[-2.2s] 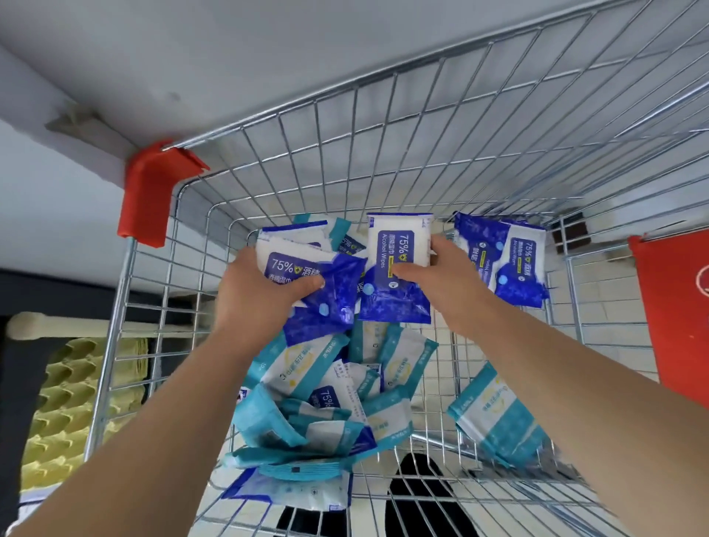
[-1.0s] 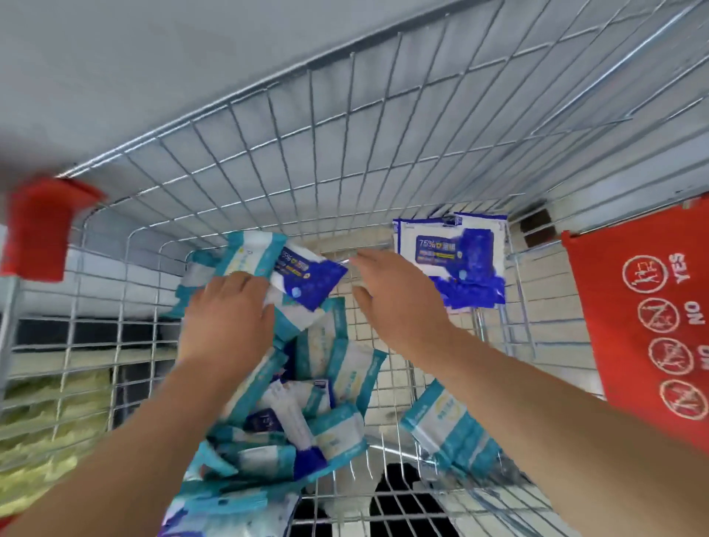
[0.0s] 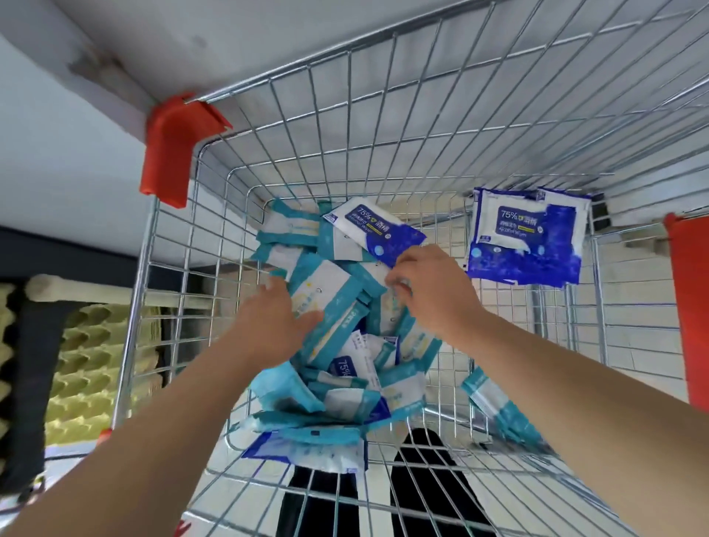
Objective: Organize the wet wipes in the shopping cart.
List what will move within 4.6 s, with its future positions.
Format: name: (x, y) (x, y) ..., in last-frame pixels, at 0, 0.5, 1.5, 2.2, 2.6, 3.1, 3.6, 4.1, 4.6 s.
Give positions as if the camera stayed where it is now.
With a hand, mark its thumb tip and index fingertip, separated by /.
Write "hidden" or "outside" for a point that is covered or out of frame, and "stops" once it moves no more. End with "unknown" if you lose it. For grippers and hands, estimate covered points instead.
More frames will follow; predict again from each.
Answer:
teal wipes pack: (321, 292) (345, 293) (500, 356) (466, 363) (466, 363) (466, 363) (466, 363) (466, 363) hidden
teal wipes pack: (419, 338) (427, 325) (591, 395) (604, 410) hidden hidden hidden hidden hidden
teal wipes pack: (341, 240) (341, 240) (341, 240) (341, 240) (341, 240) (344, 257) (353, 282) (351, 271) (497, 342)
teal wipes pack: hidden (386, 273) (386, 273) (386, 273) (386, 273) (401, 280) (409, 293) (402, 288) (548, 354)
left hand: (322, 310)/(283, 291) (337, 315)/(319, 295) (490, 369)/(485, 347) (457, 296)/(439, 277) (343, 264)/(329, 251) (327, 282)/(322, 279) (359, 285)/(340, 231) (358, 263)/(335, 222) (496, 320)/(488, 315)
right hand: (395, 281)/(384, 276) (435, 350)/(430, 353) (590, 397)/(578, 367) (518, 292)/(514, 269) (399, 273)/(400, 247) (427, 294)/(412, 277) (408, 302)/(435, 276) (402, 305)/(415, 278) (548, 344)/(530, 321)

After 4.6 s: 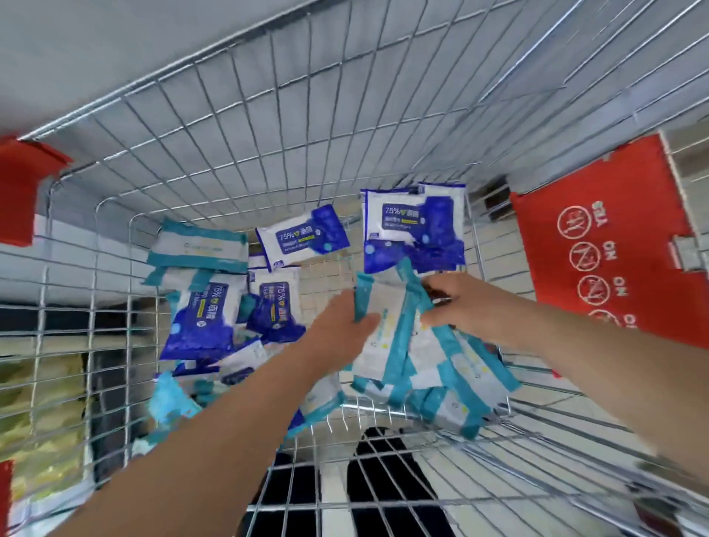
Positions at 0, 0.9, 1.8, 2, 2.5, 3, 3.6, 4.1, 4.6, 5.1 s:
teal wipes pack: (383, 329) (410, 354) (386, 388) stops
teal wipes pack: (427, 332) (450, 344) (434, 383) stops
blue alcohol wipes pack: (204, 318) (204, 318) (204, 318) (204, 318) (199, 308) (200, 326) (182, 292) (347, 220) (390, 212) (402, 206)
blue alcohol wipes pack: (302, 236) (302, 236) (302, 236) (295, 236) (303, 251) (284, 291) (305, 274) (434, 197) (440, 188) (443, 189)
left hand: (377, 308)/(372, 305) (433, 396)/(394, 336) (295, 277)/(284, 267) (225, 283)/(187, 270) (221, 294)/(178, 269) (226, 328)/(202, 300) (197, 286)/(189, 258) (341, 220)/(339, 207) (401, 219)/(370, 219) (394, 215)/(367, 230)
right hand: (423, 323)/(409, 304) (452, 366)/(445, 330) (341, 268)/(336, 241) (304, 247)/(301, 229) (306, 266)/(320, 237) (287, 297)/(297, 286) (314, 281)/(313, 277) (450, 228)/(435, 221) (443, 230)/(441, 213) (448, 230)/(452, 211)

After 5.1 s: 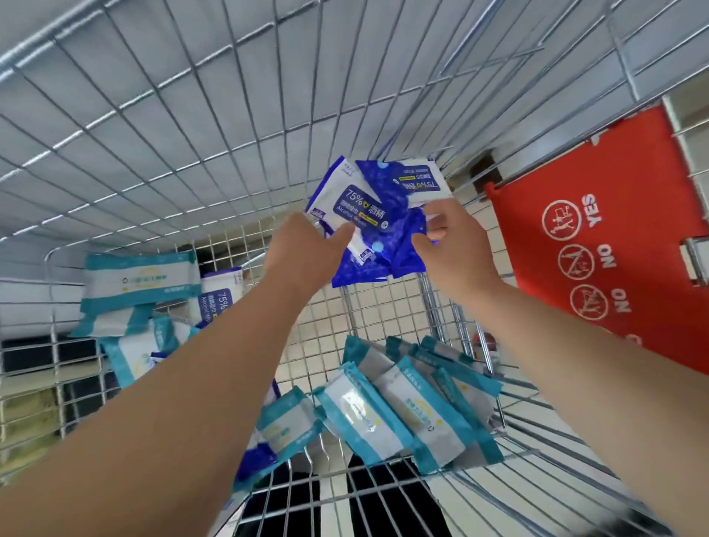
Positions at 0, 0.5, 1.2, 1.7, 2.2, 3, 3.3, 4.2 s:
bunch of teal wipes packs: hidden hidden (121, 464) (167, 476) (134, 422) (395, 427) (397, 421) (374, 415)
teal wipes pack: (193, 472) (193, 472) (190, 450) (192, 441) (205, 378) (488, 430) (489, 432) (464, 402)
left hand: (352, 221)/(324, 241) (190, 431)/(169, 412) (114, 428)/(100, 424) (153, 490)/(145, 432) (105, 390)/(80, 375) (390, 414)/(382, 373) (394, 408)/(369, 349) (126, 449)/(131, 407)
right hand: (417, 233)/(420, 209) (260, 406)/(252, 375) (216, 419)/(213, 412) (196, 454)/(204, 418) (228, 356)/(218, 348) (489, 406)/(463, 381) (472, 403)/(451, 367) (220, 432)/(212, 372)

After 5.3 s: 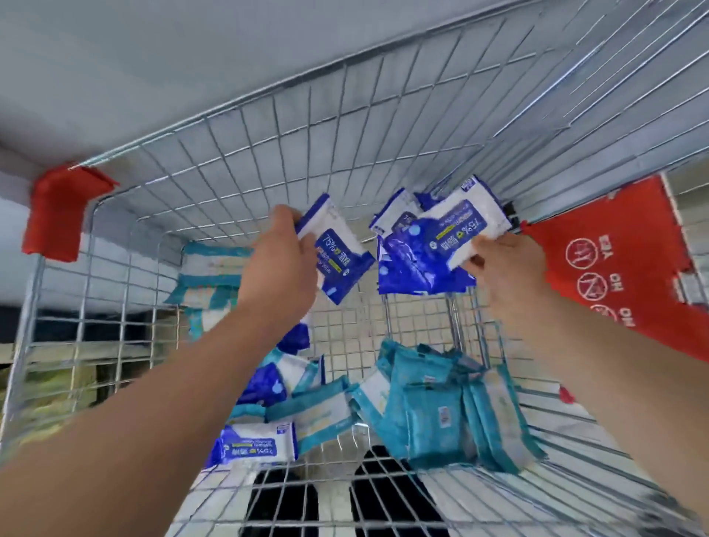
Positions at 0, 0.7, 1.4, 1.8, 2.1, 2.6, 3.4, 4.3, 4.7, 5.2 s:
blue alcohol wipes pack: (333, 249) (428, 211) (435, 208) stops
blue alcohol wipes pack: (456, 227) (474, 212) (466, 230) (466, 230) (466, 230) (466, 230) (466, 230) hidden hidden hidden
teal wipes pack: hidden hidden hidden (250, 411) (237, 405) (229, 349) (234, 283) (451, 424) (454, 437) (454, 440)
teal wipes pack: (316, 415) (316, 415) (316, 415) (309, 420) (293, 389) (284, 376) (314, 306) (512, 405) (519, 418) hidden
left hand: (303, 227)/(300, 218) (402, 225)/(395, 222) (289, 338)/(285, 329) (221, 421)/(234, 396) (208, 396)/(221, 395) (203, 355)/(200, 337) (209, 288)/(199, 274) (452, 415)/(430, 378) (453, 418)/(442, 383) (313, 380)/(316, 361)
right hand: (464, 239)/(489, 240) (464, 235)/(466, 222) (373, 333)/(371, 310) (323, 399)/(313, 389) (313, 380)/(314, 373) (306, 368)/(311, 358) (334, 301)/(336, 285) (516, 404)/(507, 378) (502, 400)/(480, 371) (374, 365)/(360, 334)

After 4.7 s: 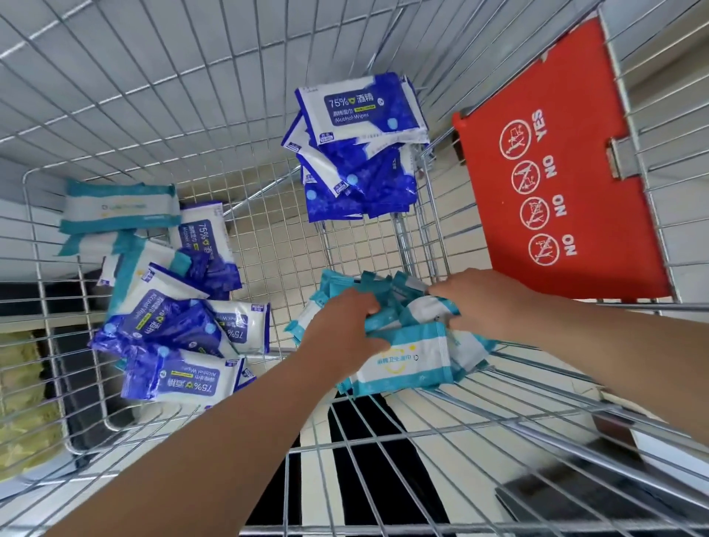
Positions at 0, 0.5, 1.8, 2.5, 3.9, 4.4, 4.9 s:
teal wipes pack: (454, 330) hidden hidden hidden (456, 315) (456, 315) hidden
bunch of blue alcohol wipes packs: (183, 376) (183, 376) (165, 327) (143, 267) (338, 101) (363, 110) (367, 105)
blue alcohol wipes pack: (236, 327) (236, 327) (227, 289) (203, 232) (396, 87) (411, 78) hidden
left hand: (390, 340)/(380, 307) (229, 319)/(233, 300) (140, 308)/(134, 301) (109, 260)/(86, 257) (321, 109)/(308, 103) (343, 115)/(284, 88) (160, 205)/(145, 179)
right hand: (442, 316)/(421, 290) (292, 295)/(278, 264) (250, 285)/(252, 289) (209, 259)/(216, 249) (401, 107)/(397, 97) (408, 106)/(407, 91) (224, 181)/(222, 147)

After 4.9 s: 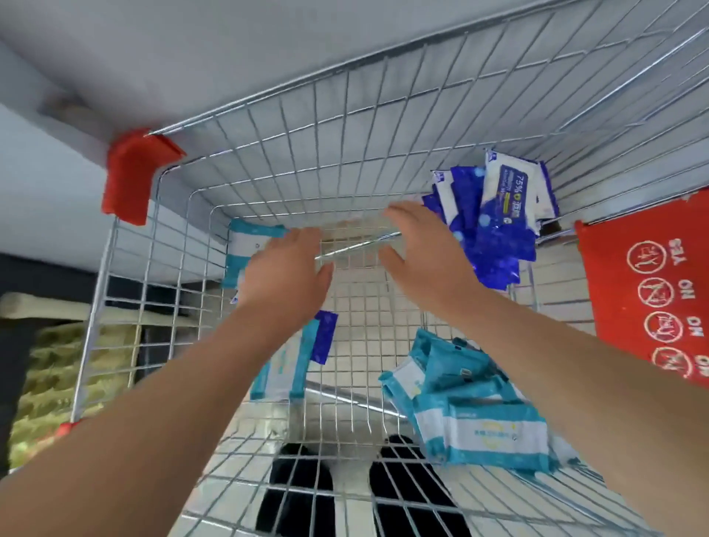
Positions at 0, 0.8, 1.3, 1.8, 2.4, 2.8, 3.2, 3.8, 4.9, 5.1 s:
bunch of teal wipes packs: (285, 360) (275, 326) (252, 303) (287, 269) (441, 398) (451, 402) (445, 402) hidden (445, 405) (445, 405)
teal wipes pack: (253, 244) (263, 245) (295, 244) (320, 263) (486, 380) (484, 422) (497, 416) hidden (496, 422) (496, 422)
blue alcohol wipes pack: hidden hidden hidden (279, 311) (279, 311) (279, 311) (279, 311) (286, 311) (391, 207) (495, 186)
blue alcohol wipes pack: (322, 335) (322, 335) (322, 335) (322, 335) (322, 335) (322, 335) (322, 335) (322, 335) (510, 226) (575, 196)
left hand: (330, 258)/(319, 234) (265, 329)/(251, 325) (228, 300)/(228, 305) (275, 259)/(263, 265) (428, 365)/(428, 349) (488, 395)/(468, 371) (481, 365)/(461, 346) (277, 317)/(285, 272) (375, 200)/(369, 204) (475, 189)/(473, 186)
right hand: (387, 248)/(386, 221) (300, 269)/(298, 247) (299, 256)/(308, 245) (335, 272)/(334, 275) (499, 400)/(495, 381) (555, 432)/(558, 426) (524, 382)/(521, 354) (330, 331)/(331, 304) (520, 245)/(541, 246) (555, 216)/(580, 217)

